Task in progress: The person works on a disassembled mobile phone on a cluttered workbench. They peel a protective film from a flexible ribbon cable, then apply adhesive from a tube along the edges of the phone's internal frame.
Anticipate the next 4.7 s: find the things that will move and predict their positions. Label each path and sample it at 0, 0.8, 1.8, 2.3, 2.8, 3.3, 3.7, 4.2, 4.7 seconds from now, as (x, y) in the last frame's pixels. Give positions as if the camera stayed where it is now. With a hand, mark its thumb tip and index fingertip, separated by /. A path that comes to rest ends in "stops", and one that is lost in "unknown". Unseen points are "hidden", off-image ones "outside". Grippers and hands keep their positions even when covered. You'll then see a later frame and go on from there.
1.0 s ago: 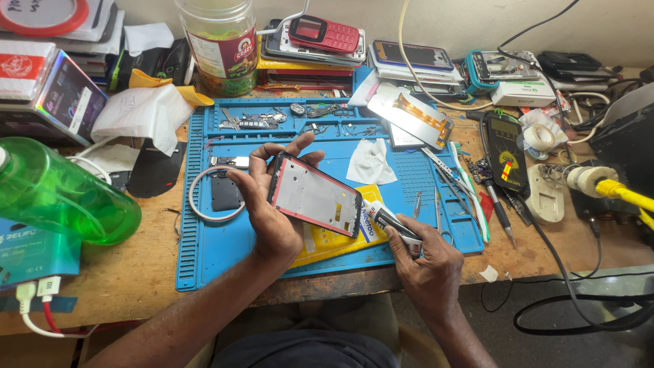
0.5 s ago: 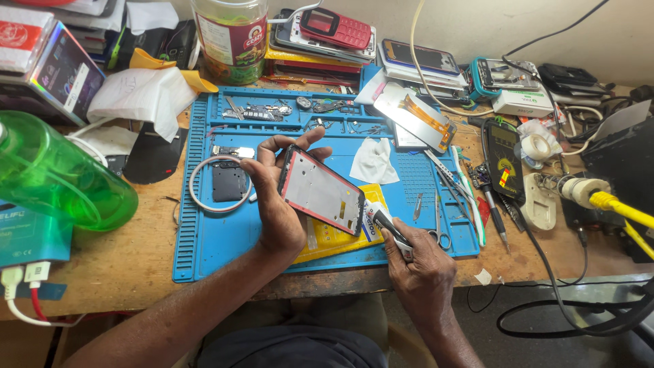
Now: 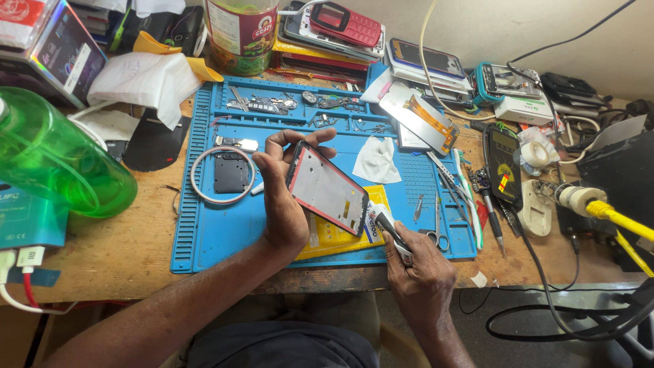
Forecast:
black and white adhesive tube: (390, 233) (393, 230) (390, 236) (389, 247) (389, 256) (388, 264) (402, 264) (395, 259) (394, 259)
left hand: (254, 156)/(304, 143) (259, 158)/(306, 144) (265, 159)/(306, 144) (263, 160)/(304, 144) (266, 163)/(306, 144) (267, 166)/(306, 146) (264, 162)/(303, 144) stops
right hand: (386, 239)/(398, 225) (388, 240)/(399, 224) (389, 244)/(398, 230) (387, 253)/(395, 238) (389, 264)/(398, 249) (388, 272)/(394, 255) (399, 270)/(411, 254) (392, 265)/(404, 251) (391, 265)/(402, 251)

